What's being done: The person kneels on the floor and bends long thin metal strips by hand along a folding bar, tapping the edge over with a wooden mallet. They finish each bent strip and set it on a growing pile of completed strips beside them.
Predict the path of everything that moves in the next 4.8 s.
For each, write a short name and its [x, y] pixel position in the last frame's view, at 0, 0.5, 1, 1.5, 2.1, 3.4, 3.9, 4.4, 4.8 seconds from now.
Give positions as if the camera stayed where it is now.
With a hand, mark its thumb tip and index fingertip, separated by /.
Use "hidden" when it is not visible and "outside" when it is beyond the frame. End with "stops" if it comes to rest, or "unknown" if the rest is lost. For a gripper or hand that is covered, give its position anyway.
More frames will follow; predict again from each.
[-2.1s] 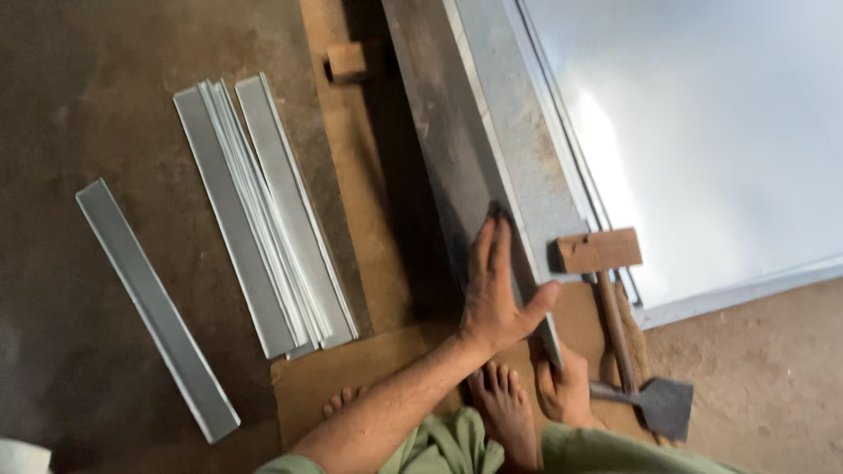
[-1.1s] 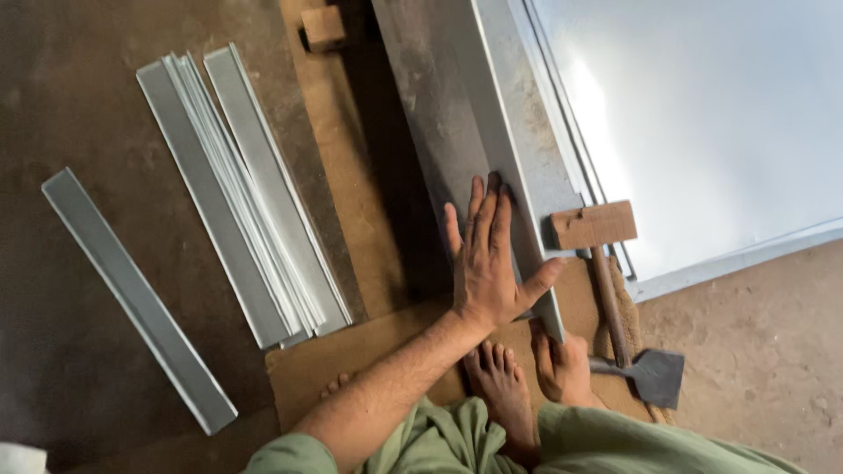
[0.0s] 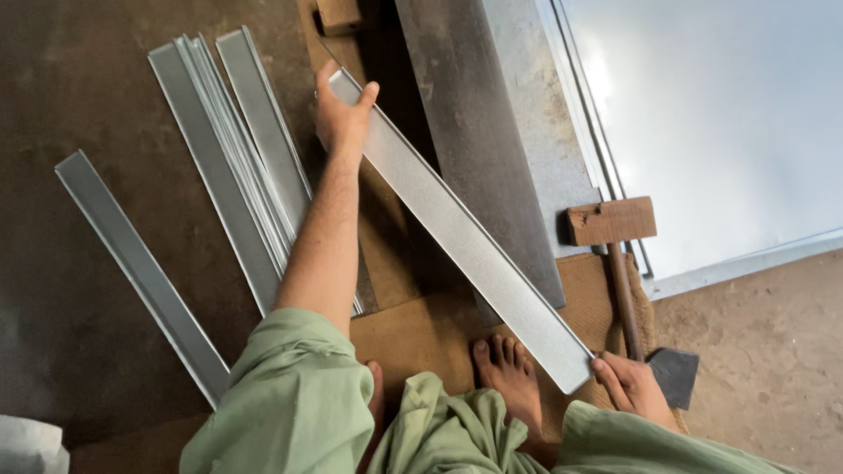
flanged metal strip: [461, 233] [368, 165] [178, 142] [129, 277] [146, 289] stops
flanged metal strip: [219, 182] [219, 182] [219, 182] [219, 182] [256, 171] [445, 137] [448, 154] stops
thin metal rod: hidden hidden [455, 272] [523, 171] [486, 137] [460, 137] [493, 266] stops
wooden mallet: [614, 246] [614, 246] [614, 246] [614, 246] [614, 246] [614, 246] [616, 246] [577, 243] [538, 254]
left hand: [375, 87]/[326, 61] [404, 162]/[353, 146] [201, 130]/[154, 129] [171, 274]/[133, 271] [292, 182]/[278, 162] [507, 178]/[458, 138] [494, 172]/[466, 133] [483, 150]/[457, 112] [484, 148]/[457, 110]
right hand: [599, 366]/[614, 383] [552, 322]/[572, 327] [522, 354]/[528, 326] [484, 379]/[495, 339] [606, 308]/[606, 284] [531, 307]/[536, 285] [596, 307]/[624, 294] [599, 332]/[606, 289] [590, 345]/[590, 300]

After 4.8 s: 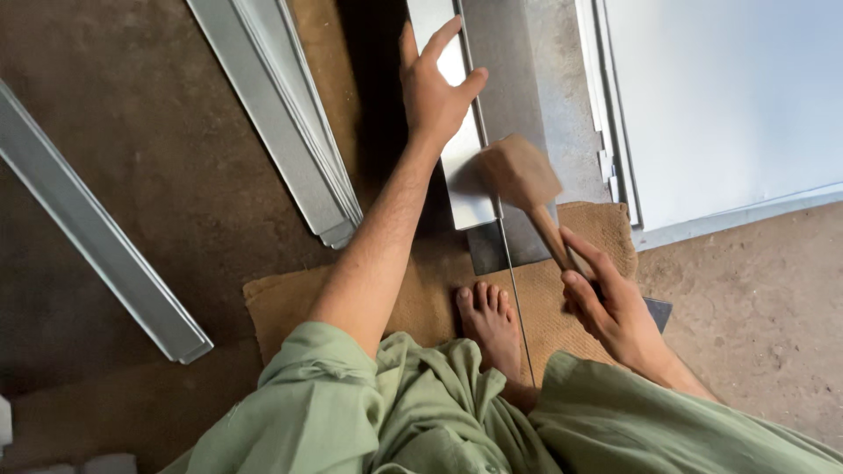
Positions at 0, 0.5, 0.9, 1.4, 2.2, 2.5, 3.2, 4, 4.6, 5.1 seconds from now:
flanged metal strip: [450, 82] [450, 88] [452, 103] [454, 110] [449, 102] [438, 62] [472, 151] [470, 166] stops
thin metal rod: [498, 204] [498, 204] [498, 204] [498, 204] [498, 204] [498, 204] [496, 110] [488, 125] [497, 125] [495, 125]
wooden mallet: [532, 198] [538, 229] [539, 198] [556, 235] [533, 233] [556, 208] outside outside outside [529, 18]
left hand: [483, 74]/[457, 23] [483, 72]/[458, 25] [478, 72]/[451, 28] [479, 73]/[448, 39] [476, 75]/[447, 35] [488, 111]/[459, 62] [494, 88]/[467, 33] [500, 115]/[474, 60] [513, 140]/[474, 81] [514, 184]/[487, 125]
right hand: [582, 292]/[585, 246] [577, 302]/[578, 254] [572, 280]/[574, 233] [582, 303]/[586, 260] [575, 308]/[577, 265] [591, 278]/[587, 234] [585, 65]/[589, 16] [540, 31]/outside [549, 30]/outside [565, 144]/[567, 87]

